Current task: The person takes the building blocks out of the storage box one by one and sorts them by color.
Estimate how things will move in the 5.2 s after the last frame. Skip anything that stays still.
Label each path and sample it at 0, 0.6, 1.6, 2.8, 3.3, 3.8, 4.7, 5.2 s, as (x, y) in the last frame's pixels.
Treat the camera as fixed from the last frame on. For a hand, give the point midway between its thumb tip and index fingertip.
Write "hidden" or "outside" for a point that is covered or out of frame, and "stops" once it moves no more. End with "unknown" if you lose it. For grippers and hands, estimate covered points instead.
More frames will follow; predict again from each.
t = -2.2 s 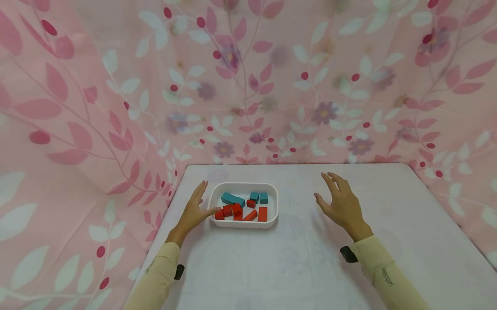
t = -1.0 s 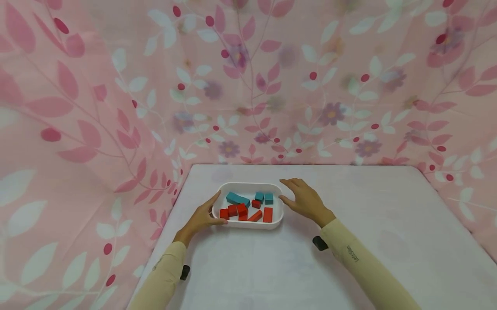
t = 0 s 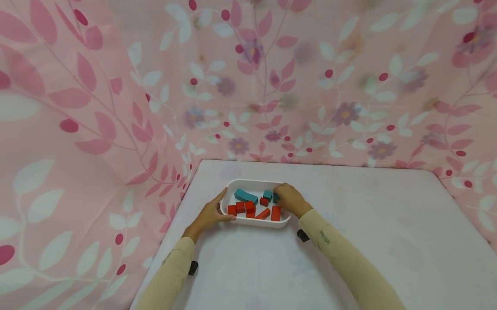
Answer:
teal cube: (276, 197) (282, 188) (312, 198) (313, 203) stops
teal cube: (267, 195) (267, 195) (267, 195) (267, 195) (267, 195) (267, 195) (269, 194) (283, 187)
right hand: (274, 200) (278, 189) (310, 198) (304, 195) (271, 190) (266, 195) (266, 195) (280, 187)

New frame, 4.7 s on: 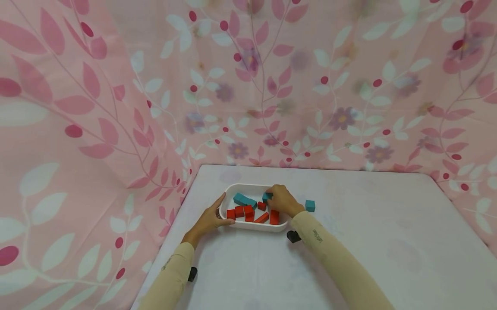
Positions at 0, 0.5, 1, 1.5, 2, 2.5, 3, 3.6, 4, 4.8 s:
teal cube: (267, 197) (280, 190) (307, 190) (322, 200) (321, 205) stops
right hand: (265, 198) (278, 190) (306, 190) (321, 199) (322, 204) (320, 205) (316, 203) (276, 194) (254, 198) (249, 205)

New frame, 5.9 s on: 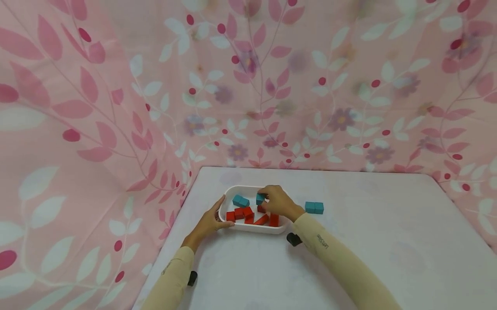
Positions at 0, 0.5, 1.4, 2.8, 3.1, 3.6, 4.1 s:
teal cube: (260, 198) (289, 194) (329, 204) (327, 208) stops
right hand: (257, 200) (287, 194) (329, 205) (321, 201) (290, 194) (246, 194) (242, 202)

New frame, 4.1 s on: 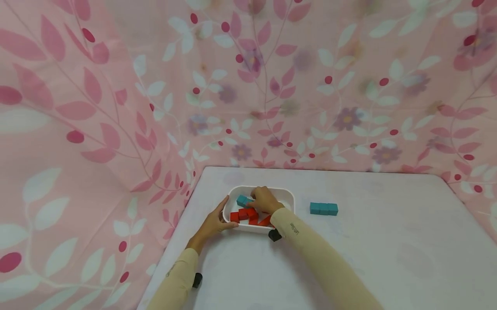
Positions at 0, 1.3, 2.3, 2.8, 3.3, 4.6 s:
teal cube: (248, 202) (261, 191) (326, 197) (343, 204) (342, 209) (342, 211)
right hand: (246, 203) (258, 193) (325, 197) (342, 205) (341, 210) (263, 193)

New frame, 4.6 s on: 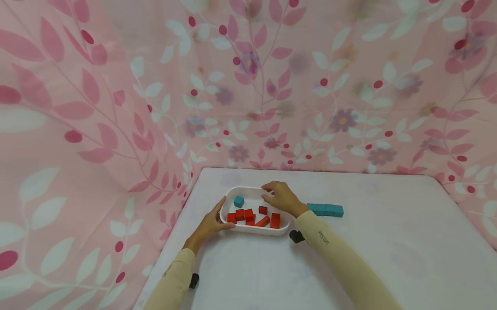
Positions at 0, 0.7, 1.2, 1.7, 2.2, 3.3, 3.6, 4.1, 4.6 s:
teal cube: (238, 201) (239, 200) (239, 200) (254, 195) (287, 197) (353, 210) (350, 212) stops
right hand: (260, 194) (239, 200) (237, 200) (251, 195) (284, 197) (351, 211) (348, 213) (346, 213) (339, 204)

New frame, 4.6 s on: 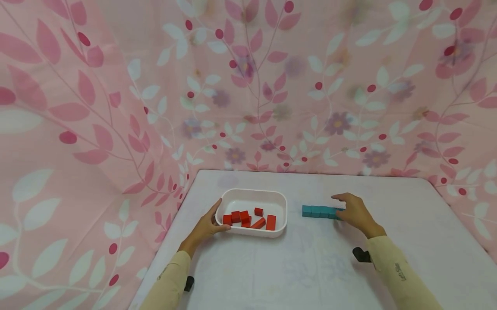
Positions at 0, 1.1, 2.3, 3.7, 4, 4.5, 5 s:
red rectangular block: (271, 222) (270, 220) (279, 210) (307, 229) stops
right hand: (334, 205) (264, 222) (273, 212) (300, 231) (301, 232) (301, 232) (279, 216)

